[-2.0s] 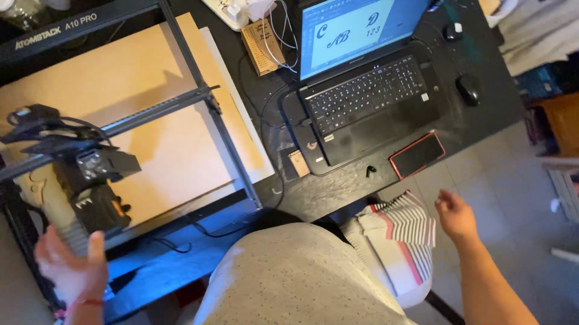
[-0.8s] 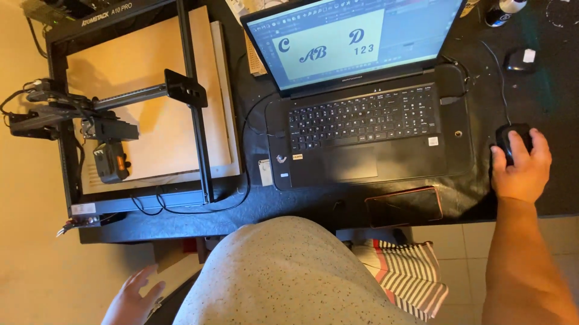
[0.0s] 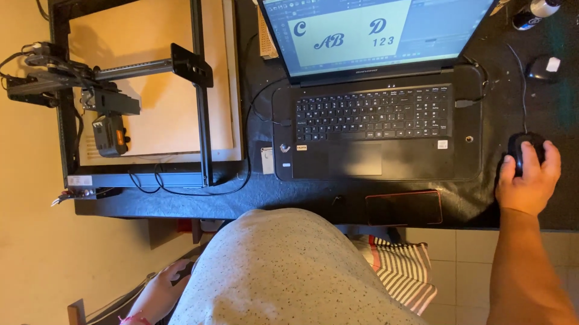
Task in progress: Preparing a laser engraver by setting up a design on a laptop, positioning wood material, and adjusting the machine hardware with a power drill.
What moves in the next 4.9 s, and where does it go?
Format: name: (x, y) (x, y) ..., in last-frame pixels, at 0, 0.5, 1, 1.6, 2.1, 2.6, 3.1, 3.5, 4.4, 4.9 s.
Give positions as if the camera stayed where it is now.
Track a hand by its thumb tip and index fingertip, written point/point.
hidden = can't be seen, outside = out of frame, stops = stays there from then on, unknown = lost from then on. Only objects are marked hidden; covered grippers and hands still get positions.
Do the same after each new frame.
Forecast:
black wired computer mouse: (527, 152) (525, 152) (518, 162) (518, 162) (525, 156) (524, 156) (525, 156) (522, 162) stops
left hand: (197, 271)/(190, 262) (196, 269)/(193, 258) (196, 271)/(188, 261) (188, 270)/(186, 259) (185, 267)/(184, 255) (195, 269)/(190, 257) (195, 268)/(192, 257) (200, 266)/(196, 257) (198, 271)/(194, 260) (196, 271)/(194, 258)
right hand: (510, 159)/(527, 145) (506, 160)/(537, 142) (363, 165)/(374, 136) (445, 134)/(462, 117) (510, 163)/(534, 146) (510, 163)/(529, 148) (505, 164)/(529, 149) (380, 156)/(391, 132) (364, 151)/(374, 130) (367, 150)/(376, 130)

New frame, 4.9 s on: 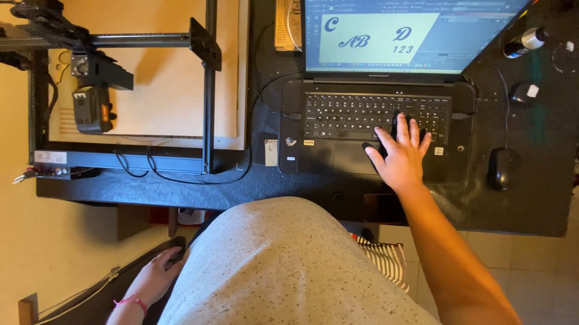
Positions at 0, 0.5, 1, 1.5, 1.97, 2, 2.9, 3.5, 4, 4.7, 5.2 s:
right hand: (368, 148)/(377, 130) (370, 148)/(377, 130) (369, 148)/(376, 131) (380, 149)/(388, 132) (408, 155)/(417, 140) (402, 154)/(411, 139) (369, 149)/(376, 132) (377, 147)/(381, 129) (485, 176)/(509, 161) (483, 172)/(500, 159) (482, 173)/(497, 160)

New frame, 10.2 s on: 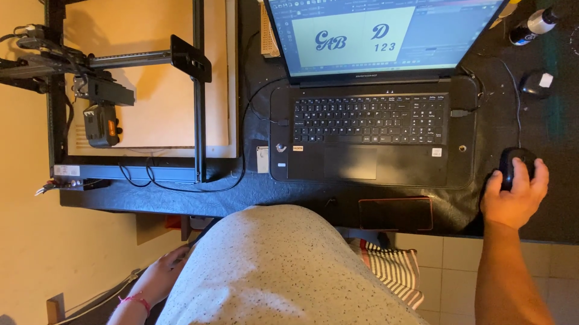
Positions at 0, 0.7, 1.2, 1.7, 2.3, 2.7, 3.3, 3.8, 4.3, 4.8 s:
left hand: (191, 258)/(189, 250) (188, 254)/(190, 247) (189, 254)/(190, 246) (276, 186)/(284, 168) (372, 161)/(370, 129) (374, 159)/(370, 128) (371, 162)/(370, 130) (296, 192)/(299, 177) (179, 268)/(183, 265) (179, 264)/(181, 261)

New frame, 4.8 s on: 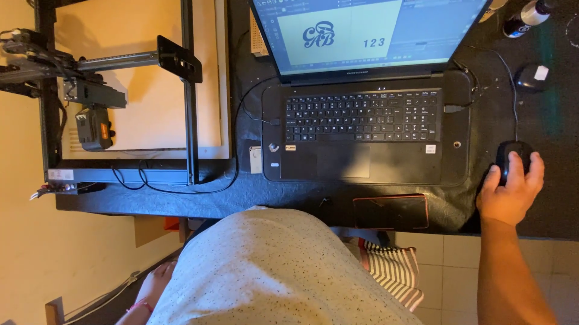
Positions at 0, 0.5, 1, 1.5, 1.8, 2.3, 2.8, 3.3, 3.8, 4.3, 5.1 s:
left hand: (173, 265)/(177, 262) (174, 264)/(179, 259) (174, 262)/(177, 261) (174, 260)/(178, 261) (203, 212)/(209, 204) (340, 180)/(348, 163) (308, 182)/(312, 168) (202, 238)/(203, 236) (202, 235)/(207, 233) stops

